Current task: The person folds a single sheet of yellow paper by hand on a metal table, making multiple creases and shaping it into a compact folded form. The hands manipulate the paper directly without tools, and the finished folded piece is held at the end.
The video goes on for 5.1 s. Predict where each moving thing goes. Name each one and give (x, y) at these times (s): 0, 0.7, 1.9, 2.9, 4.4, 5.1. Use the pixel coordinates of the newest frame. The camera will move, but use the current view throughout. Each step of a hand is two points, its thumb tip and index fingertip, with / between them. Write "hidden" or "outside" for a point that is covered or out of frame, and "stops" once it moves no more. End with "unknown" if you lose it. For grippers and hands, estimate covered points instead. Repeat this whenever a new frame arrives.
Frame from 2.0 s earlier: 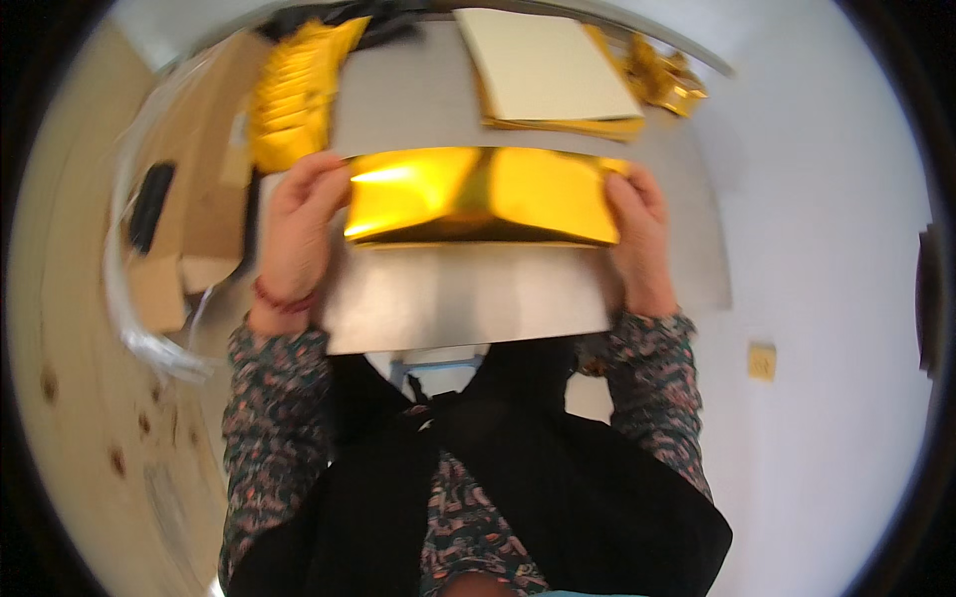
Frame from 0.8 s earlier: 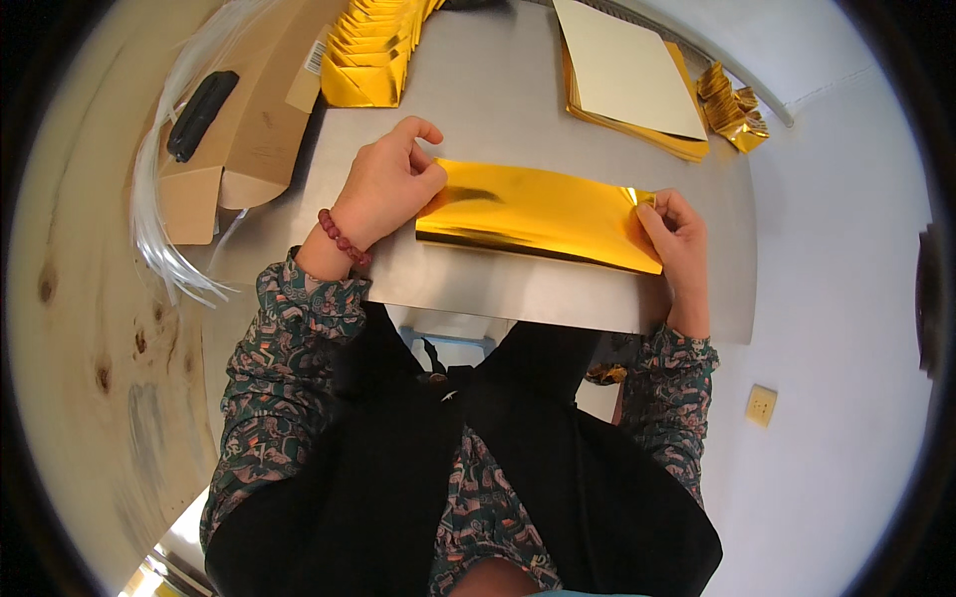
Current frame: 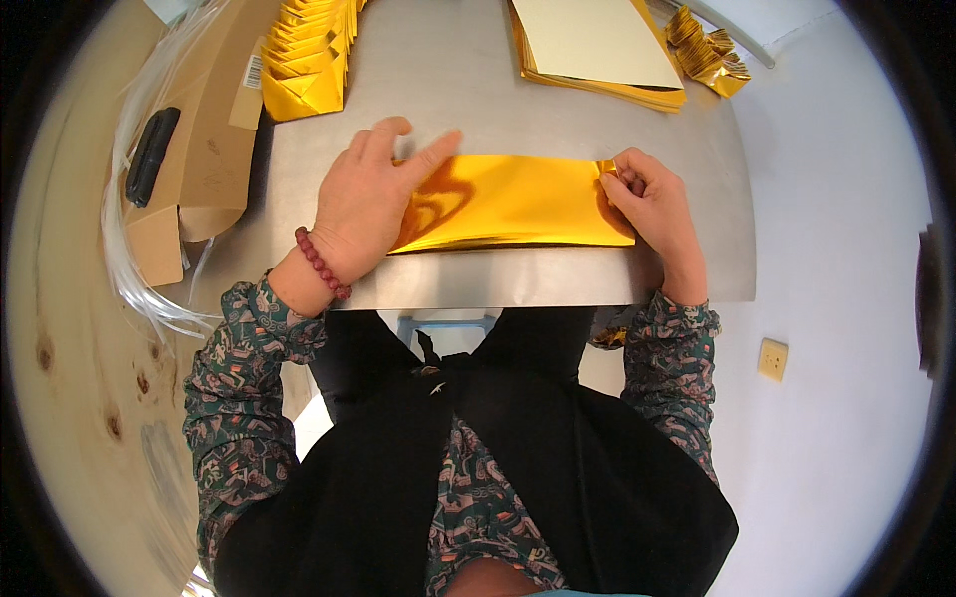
shiny gold foil paper sheet: (511, 200) (490, 197) (510, 198) (503, 216) stops
left hand: (409, 178)/(444, 141) (439, 192)/(468, 165) (440, 223)/(451, 183) (442, 272)/(448, 215) (411, 195)/(413, 162) (409, 184)/(410, 176)
right hand: (605, 180)/(616, 181) (473, 211)/(475, 165) (455, 280)/(449, 210) (471, 309)/(453, 235) unknown

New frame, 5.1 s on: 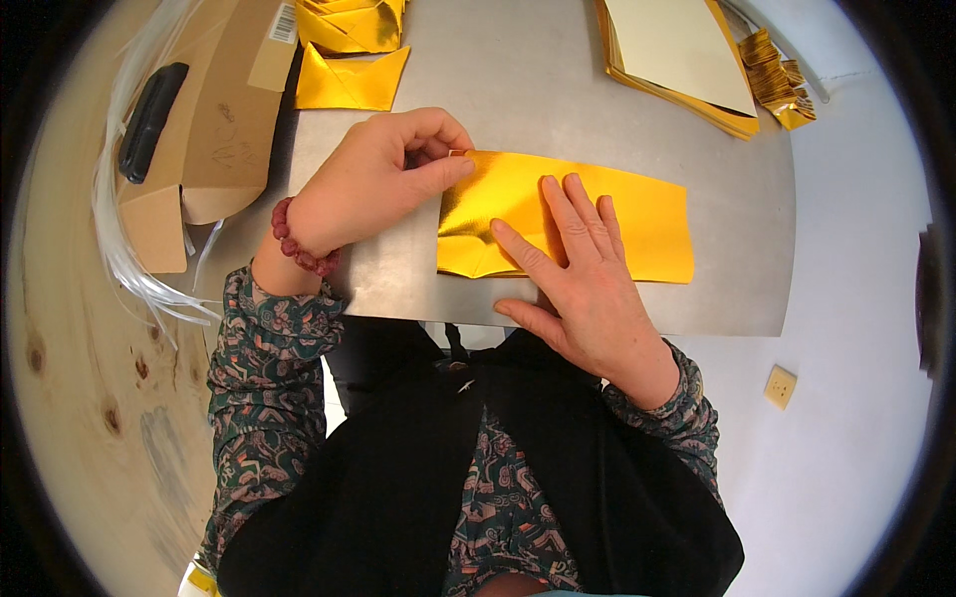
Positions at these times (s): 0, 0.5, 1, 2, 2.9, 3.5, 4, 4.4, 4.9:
shiny gold foil paper sheet: (565, 218) (564, 217) (568, 210) (567, 194) (582, 189) (566, 191) (567, 185) (549, 176) (546, 168)
left hand: (467, 170)/(467, 161) (449, 153)/(454, 152) (460, 152)/(464, 141) (445, 218)/(470, 145) (443, 215)/(468, 141) (435, 217)/(462, 142) (439, 214)/(463, 140) (432, 206)/(456, 133) (532, 280)/(543, 199)
right hand: (507, 303)/(496, 225) (506, 304)/(499, 225) (503, 289)/(500, 216) (500, 267)/(505, 194) (468, 315)/(492, 234) (591, 291)/(628, 242) (650, 267)/(673, 227) (554, 178)/(552, 123) (565, 173)/(554, 122)

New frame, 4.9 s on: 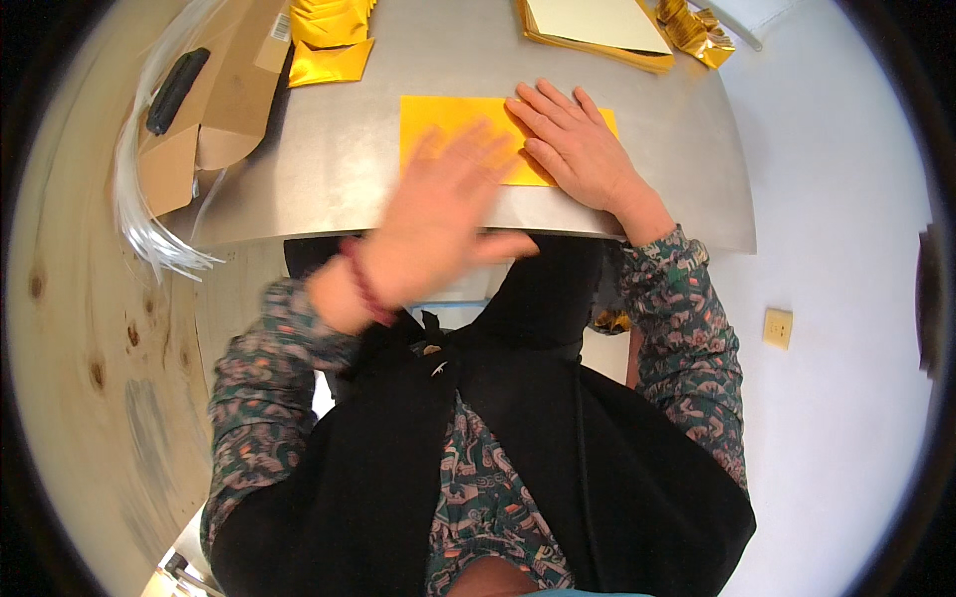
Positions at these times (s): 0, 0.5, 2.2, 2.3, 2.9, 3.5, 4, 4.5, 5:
shiny gold foil paper sheet: (511, 142) (508, 135) (503, 195) (505, 199) (537, 149) (539, 149) (548, 153) (541, 149) (560, 160)
left hand: (512, 240)/(510, 154) (542, 256)/(520, 177) (403, 235)/(413, 216) (407, 236)/(415, 222) (430, 112)/(432, 113) (435, 133)/(447, 112) (430, 183)/(454, 124) (434, 186)/(449, 123) (432, 191)/(449, 126)

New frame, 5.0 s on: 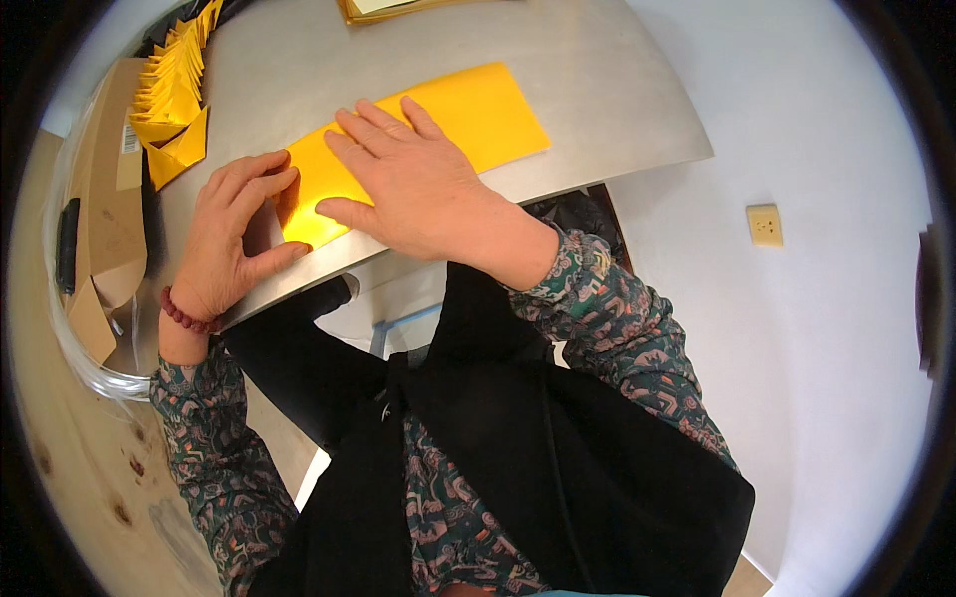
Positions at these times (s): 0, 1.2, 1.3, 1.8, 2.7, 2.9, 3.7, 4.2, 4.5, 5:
shiny gold foil paper sheet: (412, 151) (379, 153) (377, 153) (380, 151) (390, 149) (390, 153) (401, 148) (390, 151) (395, 152) (388, 156)
left hand: (298, 243)/(288, 174) (292, 237)/(290, 168) (291, 236)/(291, 168) (312, 207)/(308, 146) (387, 126)/(393, 91) (373, 137)/(381, 97) (288, 184)/(291, 148) (320, 174)/(322, 137) (313, 177)/(317, 141) (304, 185)/(308, 149)
right hand: (326, 206)/(339, 125) (431, 122)/(418, 79) unknown

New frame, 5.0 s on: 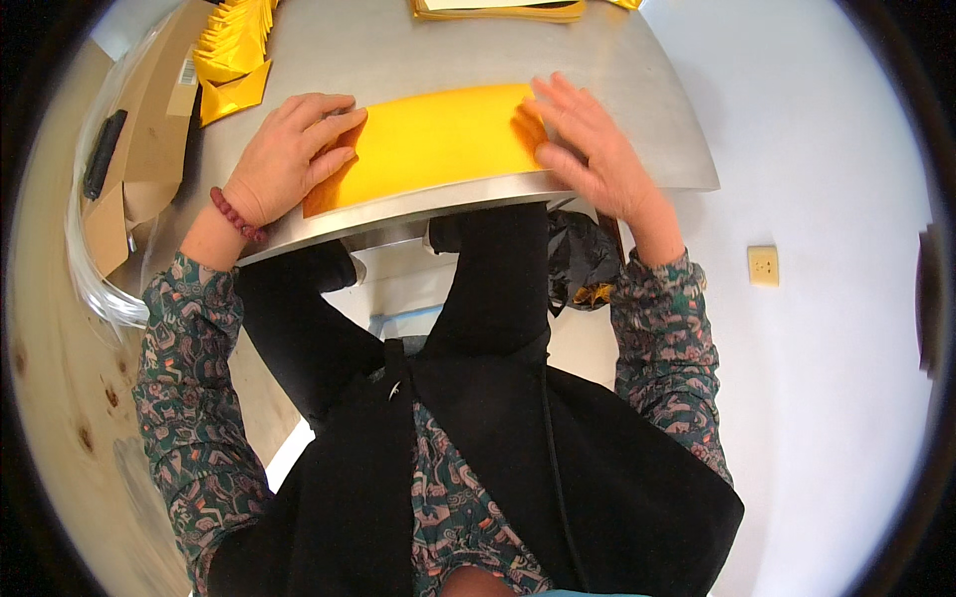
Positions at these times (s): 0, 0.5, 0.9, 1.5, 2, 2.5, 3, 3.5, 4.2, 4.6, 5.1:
shiny gold foil paper sheet: (436, 137) (420, 162) (416, 178) (432, 203) (412, 212) (399, 206) (390, 191) (381, 128) (436, 135) (426, 127) (426, 108)
left hand: (342, 149)/(354, 114) (319, 235)/(329, 199) (269, 209)/(275, 197) (250, 196)/(267, 199) (256, 215)/(266, 224) (220, 228)/(235, 204) (227, 268)/(213, 240) (231, 282)/(233, 242) (360, 224)/(374, 186) (392, 252)/(367, 188) (331, 214)/(327, 169)
right hand: (534, 160)/(528, 103) (538, 195)/(517, 158) (562, 162)/(554, 152) (573, 147)/(565, 156) (624, 160)/(614, 165) (636, 191)/(631, 184) (648, 179)/(636, 166) (656, 174)/(642, 155) (565, 149)/(543, 89) (433, 227)/(415, 193) (429, 155)/(435, 148)

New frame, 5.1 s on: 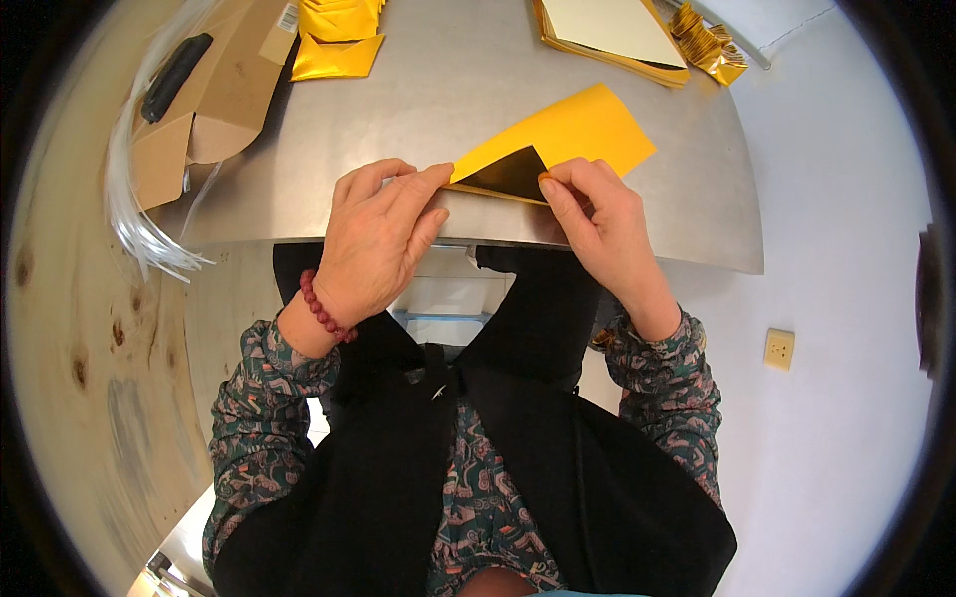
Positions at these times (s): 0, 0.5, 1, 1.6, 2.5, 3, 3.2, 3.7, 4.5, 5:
left hand: (438, 215)/(447, 171) (444, 233)/(465, 185) (452, 251)/(466, 188) (457, 262)/(457, 196) (448, 263)/(454, 199) (443, 264)/(453, 196) (439, 260)/(450, 194) (447, 259)/(456, 199) (442, 183)/(451, 183) (434, 168)/(473, 154)
right hand: (545, 189)/(548, 183) (541, 169)/(551, 171) (545, 170)/(555, 175) (554, 172)/(562, 178) (558, 173)/(569, 181) (550, 174)/(560, 179) (546, 174)/(559, 179) (548, 173)/(564, 177) (541, 158)/(550, 160) (531, 148)/(540, 149)

